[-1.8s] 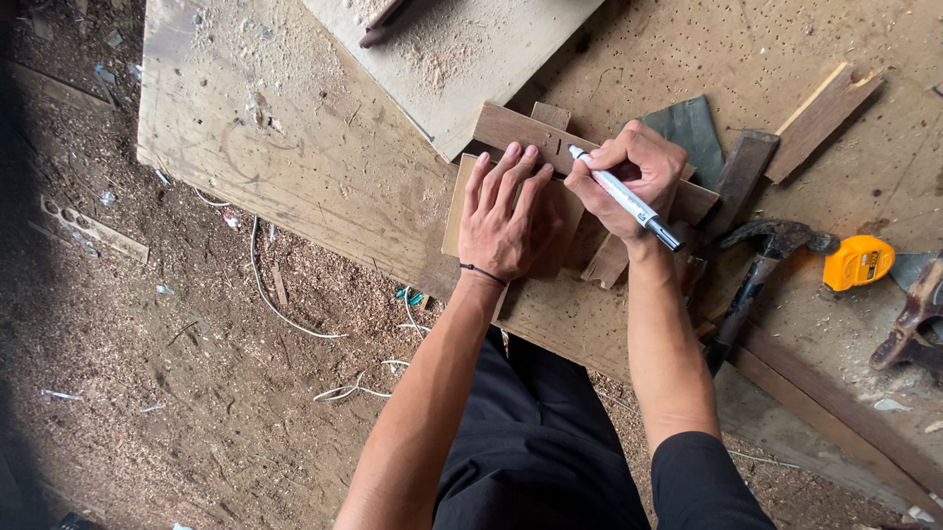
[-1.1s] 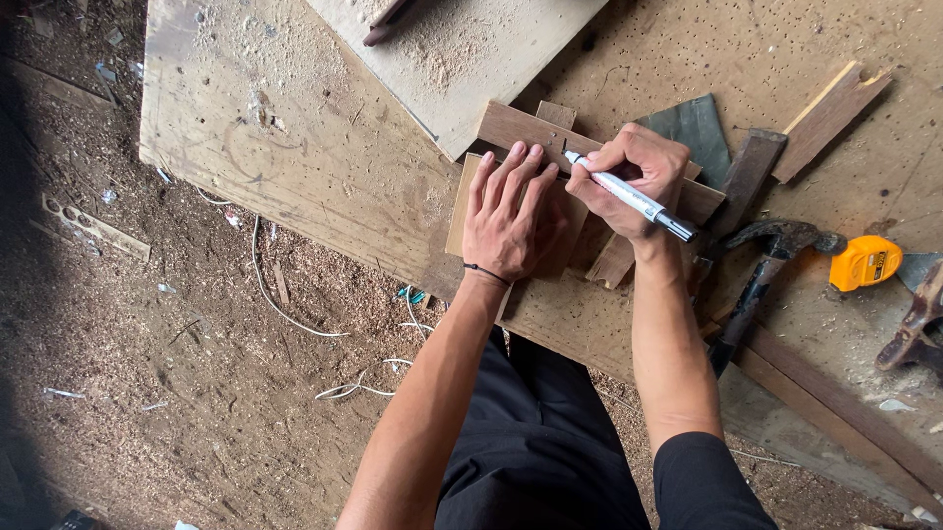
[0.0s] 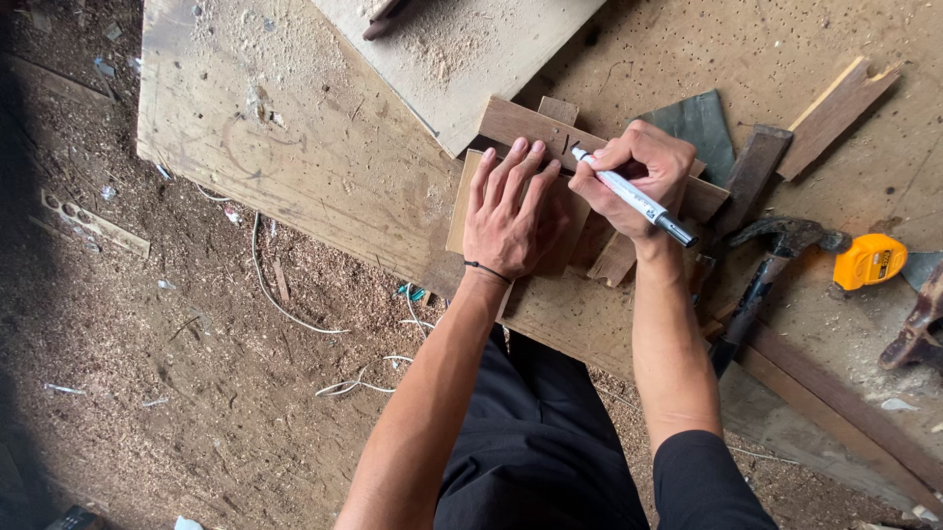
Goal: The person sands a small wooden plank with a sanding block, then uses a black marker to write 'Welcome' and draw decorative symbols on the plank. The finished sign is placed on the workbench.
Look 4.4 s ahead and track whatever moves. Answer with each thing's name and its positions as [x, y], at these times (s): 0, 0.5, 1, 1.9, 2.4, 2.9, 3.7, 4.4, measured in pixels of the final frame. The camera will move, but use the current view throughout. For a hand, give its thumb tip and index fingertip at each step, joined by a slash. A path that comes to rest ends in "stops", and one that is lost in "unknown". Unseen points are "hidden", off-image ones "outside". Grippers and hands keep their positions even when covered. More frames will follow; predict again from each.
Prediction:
white marker with black cap: [634, 196] [636, 195] [636, 199] [644, 202] [643, 202] [645, 206] [653, 208] [653, 209]
right hand: [574, 156]/[599, 158] [581, 154]/[607, 160] [583, 158]/[603, 162] [588, 159]/[618, 167] [588, 161]/[616, 167] [581, 166]/[610, 171] [591, 167]/[620, 171] [593, 160]/[627, 172]

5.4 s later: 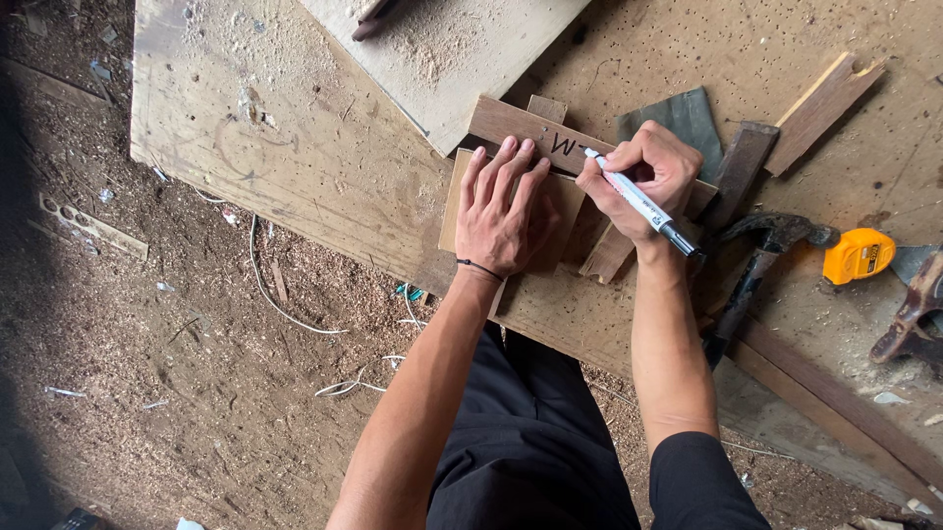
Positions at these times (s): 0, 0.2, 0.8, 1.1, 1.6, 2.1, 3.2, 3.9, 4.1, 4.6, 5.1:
white marker with black cap: [642, 203] [643, 203] [639, 201] [639, 201] [647, 205] [664, 206] [665, 206] [655, 210] [652, 209] [650, 212] [659, 218]
right hand: [583, 154]/[616, 167] [585, 155]/[617, 168] [577, 156]/[609, 165] [575, 162]/[606, 166] [581, 163]/[612, 170] [601, 158]/[631, 171] [593, 177]/[628, 177] [600, 167]/[628, 174] [599, 163]/[627, 173] [590, 176]/[617, 177] [601, 174]/[629, 180]

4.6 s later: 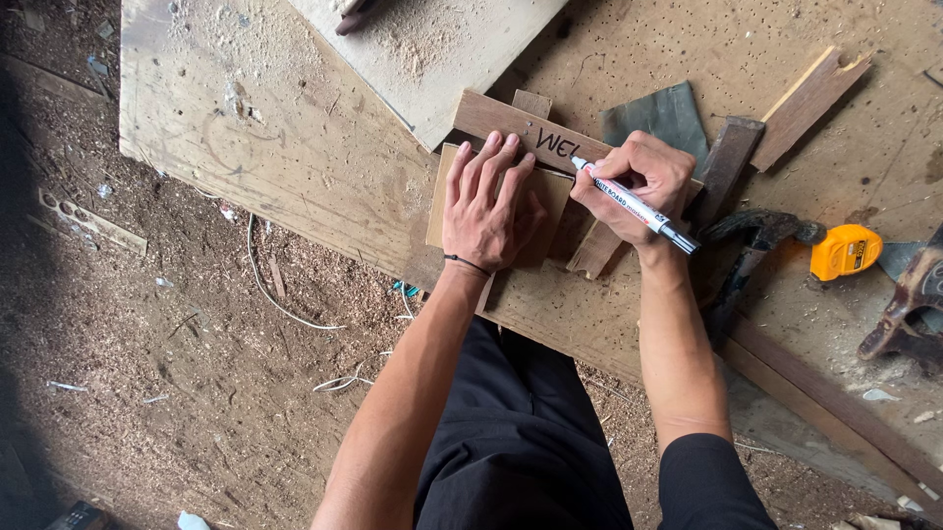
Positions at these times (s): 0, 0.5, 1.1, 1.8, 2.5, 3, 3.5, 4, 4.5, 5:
white marker with black cap: [634, 205] [643, 211] [644, 209] [645, 212] [647, 215] [649, 214] [644, 214] [646, 213] [670, 219] [656, 218]
right hand: [573, 169]/[600, 170] [584, 167]/[613, 172] [586, 166]/[617, 173] [583, 171]/[611, 177] [588, 165]/[619, 178] [591, 170]/[624, 180] [592, 164]/[623, 177] [585, 170]/[616, 176] [602, 170]/[639, 181] [595, 172]/[630, 181]

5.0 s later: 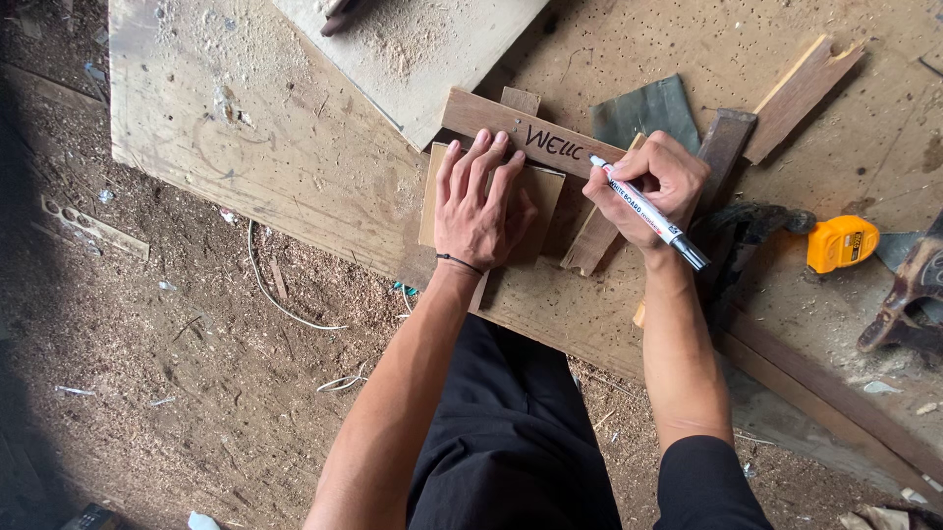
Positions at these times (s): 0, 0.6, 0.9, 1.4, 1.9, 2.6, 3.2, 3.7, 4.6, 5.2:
white marker with black cap: [648, 212] [643, 213] [643, 210] [648, 211] [649, 213] [648, 218] [655, 216] [658, 217] [657, 219] [666, 220]
right hand: [586, 167]/[621, 176] [585, 163]/[622, 176] [583, 164]/[617, 174] [583, 169]/[614, 176] [588, 167]/[621, 177] [591, 167]/[626, 178] [598, 165]/[631, 178] [597, 168]/[630, 182] [604, 169]/[634, 182] [608, 170]/[642, 181]

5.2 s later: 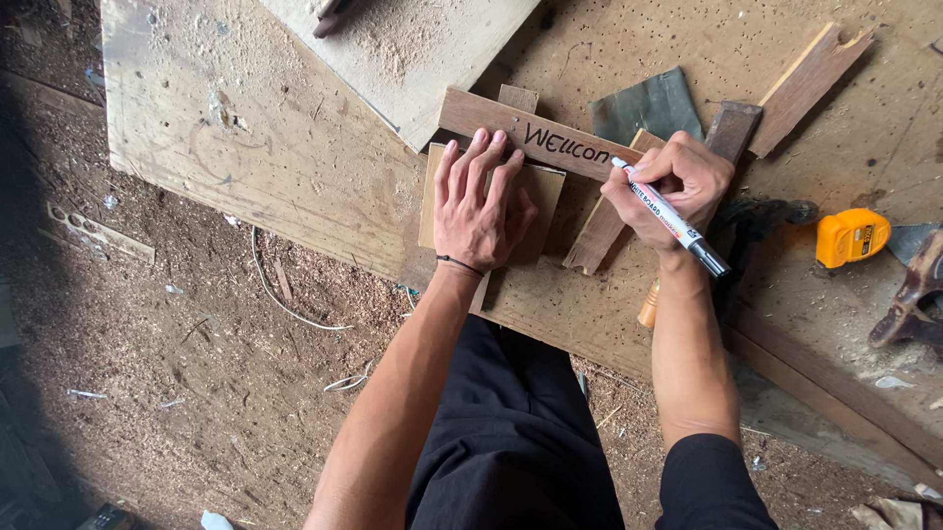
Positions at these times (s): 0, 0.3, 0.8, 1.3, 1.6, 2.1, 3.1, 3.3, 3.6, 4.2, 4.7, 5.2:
white marker with black cap: [669, 216] [667, 215] [668, 216] [692, 216] [731, 224] [672, 227] stops
right hand: [608, 167]/[643, 178] [604, 165]/[640, 176] [616, 164]/[646, 179] [634, 165]/[659, 181] [681, 171]/[704, 189] [610, 181]/[645, 190] [617, 170]/[651, 186] [617, 171]/[650, 186] [618, 169]/[651, 188] [620, 167]/[652, 186] [611, 173]/[647, 186] [609, 176]/[645, 190]

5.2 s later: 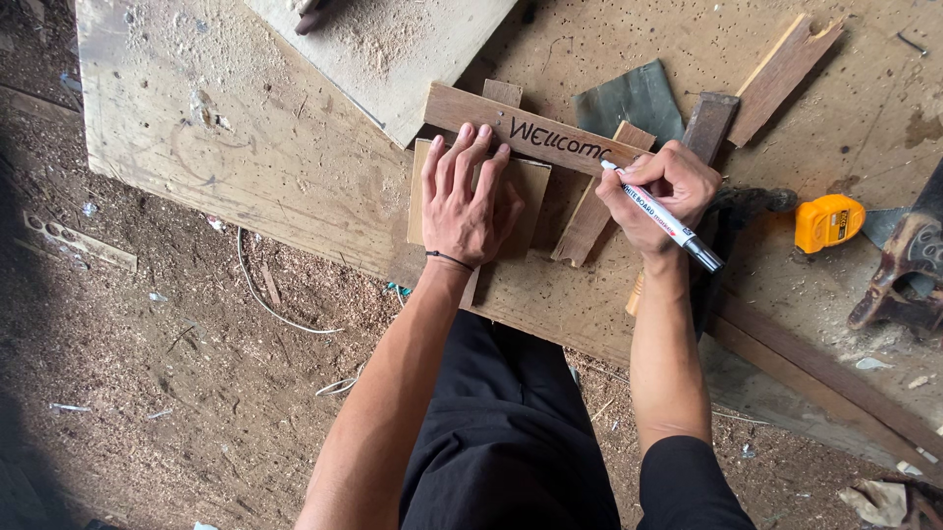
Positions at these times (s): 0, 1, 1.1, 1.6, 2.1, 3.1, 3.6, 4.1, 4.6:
white marker with black cap: [662, 216] [682, 222] [697, 218] [693, 216] [707, 218] [576, 186] [478, 156] [478, 143] [478, 141]
left hand: [518, 200]/[502, 146] [517, 200]/[503, 147] [516, 199]/[501, 148] [516, 199]/[502, 148] [491, 200]/[479, 173] [428, 208]/[390, 127] [437, 202]/[400, 122] stops
right hand: [598, 167]/[634, 181] [641, 162]/[662, 188] [655, 164]/[672, 183] [649, 165]/[660, 185] [677, 178]/[666, 177] [522, 146]/[545, 144] [404, 121]/[444, 119] [412, 112]/[449, 113] [414, 117]/[448, 114]

